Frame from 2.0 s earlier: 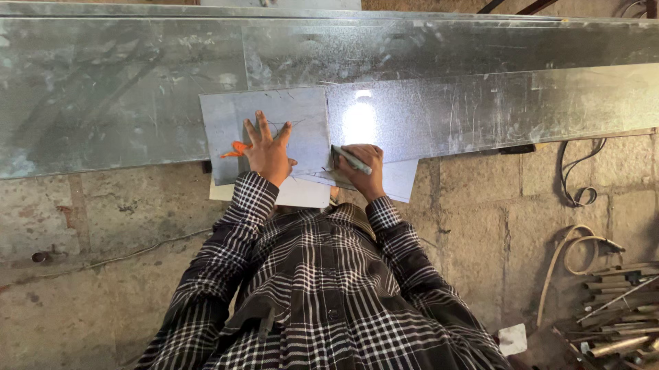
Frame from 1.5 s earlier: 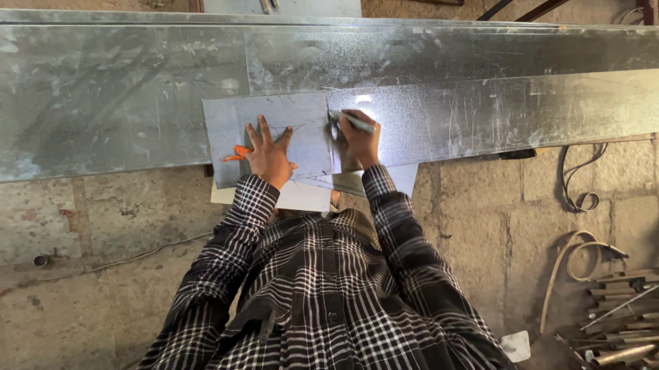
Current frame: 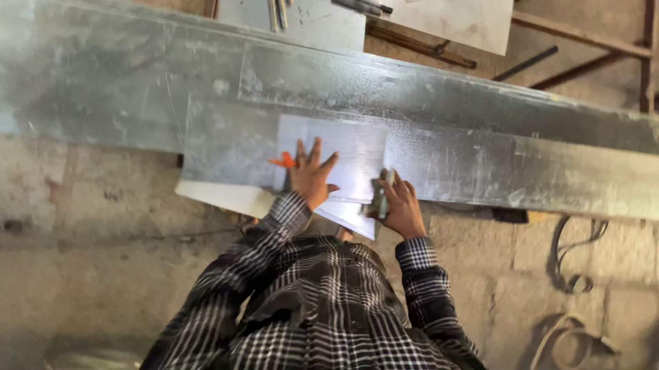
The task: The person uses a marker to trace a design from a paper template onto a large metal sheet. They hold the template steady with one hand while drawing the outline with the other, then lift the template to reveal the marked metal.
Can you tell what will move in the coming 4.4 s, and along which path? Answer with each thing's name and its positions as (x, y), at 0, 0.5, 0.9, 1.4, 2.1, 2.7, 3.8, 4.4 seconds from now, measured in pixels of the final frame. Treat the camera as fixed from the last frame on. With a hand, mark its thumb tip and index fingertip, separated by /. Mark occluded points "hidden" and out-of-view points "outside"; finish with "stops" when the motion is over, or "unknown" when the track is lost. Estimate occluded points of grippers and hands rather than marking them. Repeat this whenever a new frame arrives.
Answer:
pale rectangular template sheet: (332, 157) (350, 157) (353, 156) (358, 152) (359, 152) (357, 153) (343, 149) (336, 149)
grey marker pen: (385, 192) (408, 189) (411, 191) (415, 187) (416, 187) (414, 190) (430, 144) (413, 137)
left hand: (338, 189)/(337, 155) (306, 204)/(302, 158) (308, 197)/(302, 156) (314, 196)/(307, 155) (315, 195)/(306, 152) (311, 195)/(305, 156) (347, 183)/(346, 149) (350, 182)/(354, 150)
right hand: (367, 216)/(378, 180) (394, 201)/(401, 179) (396, 199)/(404, 181) (401, 199)/(405, 179) (400, 199)/(407, 180) (402, 198)/(407, 183) (424, 137)/(423, 136) (407, 131)/(409, 127)

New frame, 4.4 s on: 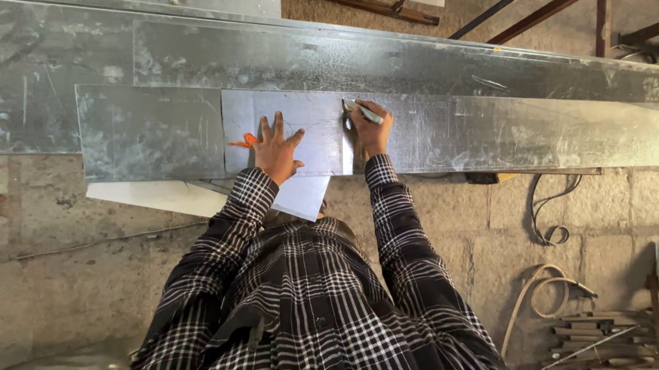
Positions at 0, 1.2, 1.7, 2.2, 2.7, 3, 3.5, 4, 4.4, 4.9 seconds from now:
pale rectangular template sheet: (282, 133) (283, 133) (283, 132) (283, 130) (282, 129) (283, 129) (308, 132) (380, 137) (377, 136) (376, 130)
grey marker pen: (364, 112) (367, 125) (369, 160) (365, 165) (365, 161) (367, 171) (397, 167) (438, 172) (437, 170) (434, 166)
left hand: (301, 166)/(301, 132) (302, 165)/(302, 130) (301, 166)/(302, 131) (301, 166)/(302, 130) (300, 165)/(302, 130) (302, 164)/(303, 129) (311, 166)/(311, 131) (369, 178)/(369, 143) (322, 178)/(323, 139) (329, 178)/(324, 137)
right hand: (355, 106)/(358, 101) (354, 122)/(362, 131) (359, 154)/(359, 149) (354, 162)/(354, 156) (355, 157)/(358, 149) (355, 169)/(356, 164) (383, 170)/(391, 147) (422, 179)/(431, 160) (420, 176)/(430, 156) (420, 174)/(425, 153)

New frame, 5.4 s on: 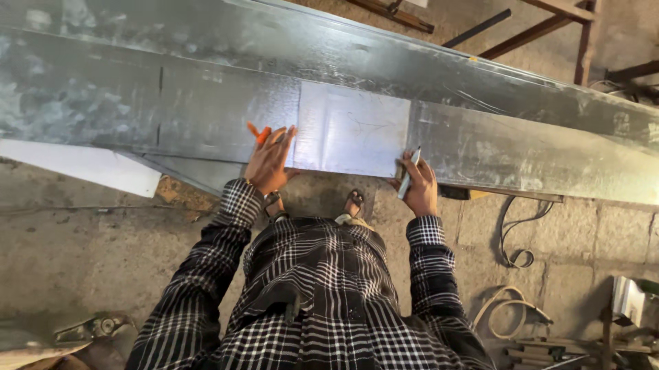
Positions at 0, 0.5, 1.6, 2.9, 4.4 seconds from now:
pale rectangular template sheet: (351, 129) (339, 122) (337, 122) (354, 129) (429, 147)
grey marker pen: (409, 173) (423, 123) (415, 164) (442, 176) (478, 181)
left hand: (300, 175)/(291, 127) (362, 156)/(362, 122) (363, 156)/(363, 122) (353, 161)/(352, 124) (381, 182)/(387, 144)
right hand: (391, 180)/(405, 159) (415, 118)/(418, 113) (407, 158)/(407, 154) (435, 167)/(442, 152) (463, 189)/(474, 165)

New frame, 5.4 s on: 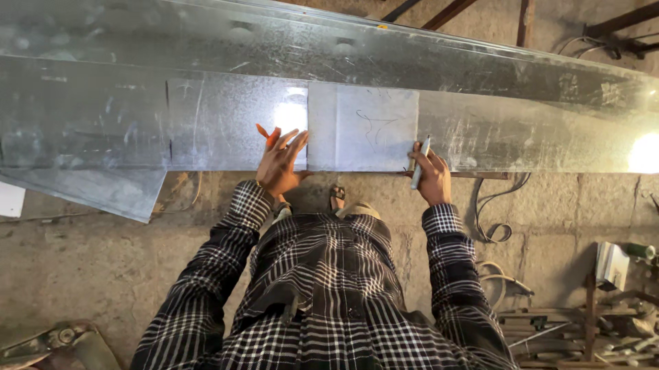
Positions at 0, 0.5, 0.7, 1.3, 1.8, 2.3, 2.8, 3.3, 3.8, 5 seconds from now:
pale rectangular template sheet: (362, 128) (359, 125) (352, 127) (352, 127) (353, 127) (354, 125) (328, 123) (314, 121) (310, 131) (385, 132)
grey marker pen: (420, 162) (453, 147) (438, 121) (438, 125) (436, 164) (432, 178) (500, 143) (525, 131) (575, 180) (437, 165)
long narrow galvanized metal sheet: (345, 128) (345, 128) (345, 128) (345, 128) (345, 128) (345, 128) (345, 128) (505, 128) (483, 135) (338, 119)
left hand: (313, 175)/(306, 131) (335, 164)/(325, 118) (367, 158)/(369, 119) (369, 159)/(372, 121) (371, 160)/(374, 122) (370, 159)/(374, 120) (354, 154)/(347, 114) (338, 153)/(329, 112) (335, 160)/(324, 119) (397, 153)/(404, 131)
right hand: (406, 175)/(412, 155) (458, 147)/(451, 134) (431, 118)/(431, 114) (425, 120)/(428, 118) (430, 158)/(430, 153) (422, 174)/(424, 174) (488, 140)/(508, 128) (508, 130)/(537, 121) (570, 165)/(580, 174) (422, 180)/(435, 154)

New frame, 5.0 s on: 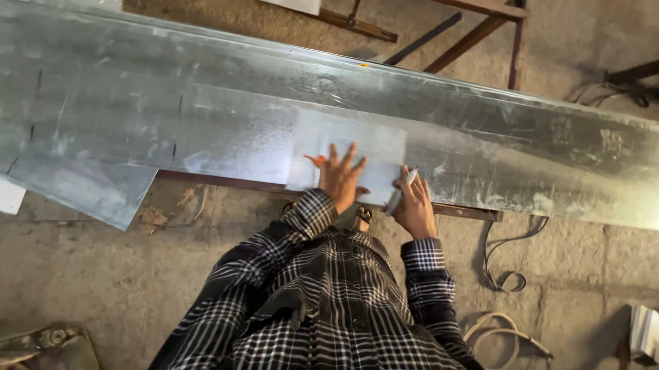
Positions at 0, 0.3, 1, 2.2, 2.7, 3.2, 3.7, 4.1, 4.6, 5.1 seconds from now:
pale rectangular template sheet: (347, 157) (345, 154) (338, 145) (334, 142) (328, 144) (329, 142) (329, 143) (328, 143) (324, 147) (324, 147)
grey marker pen: (401, 192) (402, 192) (397, 186) (393, 184) (419, 138) (409, 134) (411, 181) (405, 183) (423, 185) (403, 197)
long narrow galvanized metal sheet: (309, 150) (309, 150) (309, 150) (309, 150) (309, 150) (309, 150) (309, 150) (309, 150) (309, 150) (387, 159)
left hand: (361, 179)/(366, 156) (283, 190)/(297, 150) (279, 183)/(284, 140) (281, 180)/(279, 139) (339, 181)/(346, 148) (340, 179)/(347, 147) (339, 179)/(347, 147) (339, 179)/(346, 146) (301, 151)/(279, 128) (226, 171)/(225, 179)
right hand: (386, 207)/(397, 180) (394, 202)/(398, 186) (392, 189)/(393, 178) (384, 192)/(388, 172) (405, 131)/(407, 127) (397, 129)/(400, 124) (398, 176)/(401, 173) (392, 177)/(395, 174) (411, 177)/(415, 166) (406, 196)/(399, 189)

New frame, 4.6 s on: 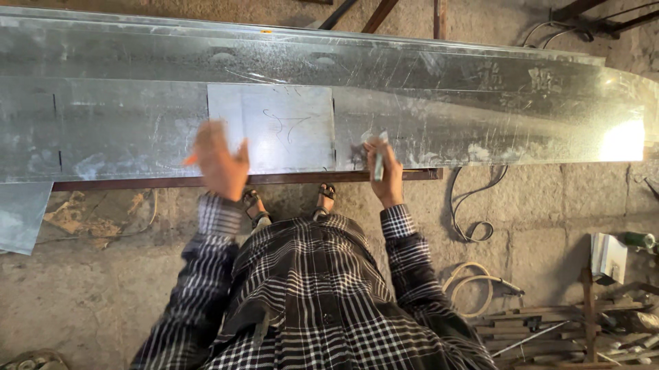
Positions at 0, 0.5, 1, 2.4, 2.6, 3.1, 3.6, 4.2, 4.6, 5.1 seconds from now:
pale rectangular template sheet: (272, 128) (272, 128) (272, 128) (276, 137) (274, 134) (272, 135) (253, 137) stops
grey marker pen: (379, 158) (362, 173) (287, 175) (343, 166) (343, 166) (341, 165) (364, 128) (340, 115) (353, 142) (341, 112)
long narrow galvanized metal sheet: (340, 128) (338, 136) (284, 138) (142, 145) stops
left hand: (246, 140)/(216, 118) (168, 172)/(169, 181) outside (221, 184)/(212, 140) (222, 182)/(207, 139) (222, 184)/(204, 139) (247, 179)/(239, 136) (279, 167)/(283, 131) stops
right hand: (365, 152)/(368, 139) (365, 172)/(358, 165) (287, 180)/(283, 172) (332, 181)/(337, 162) (330, 181)/(335, 161) (328, 182)/(334, 153) (366, 119)/(356, 116) (329, 112)/(332, 106) (343, 139)/(343, 134) (332, 109)/(333, 103)

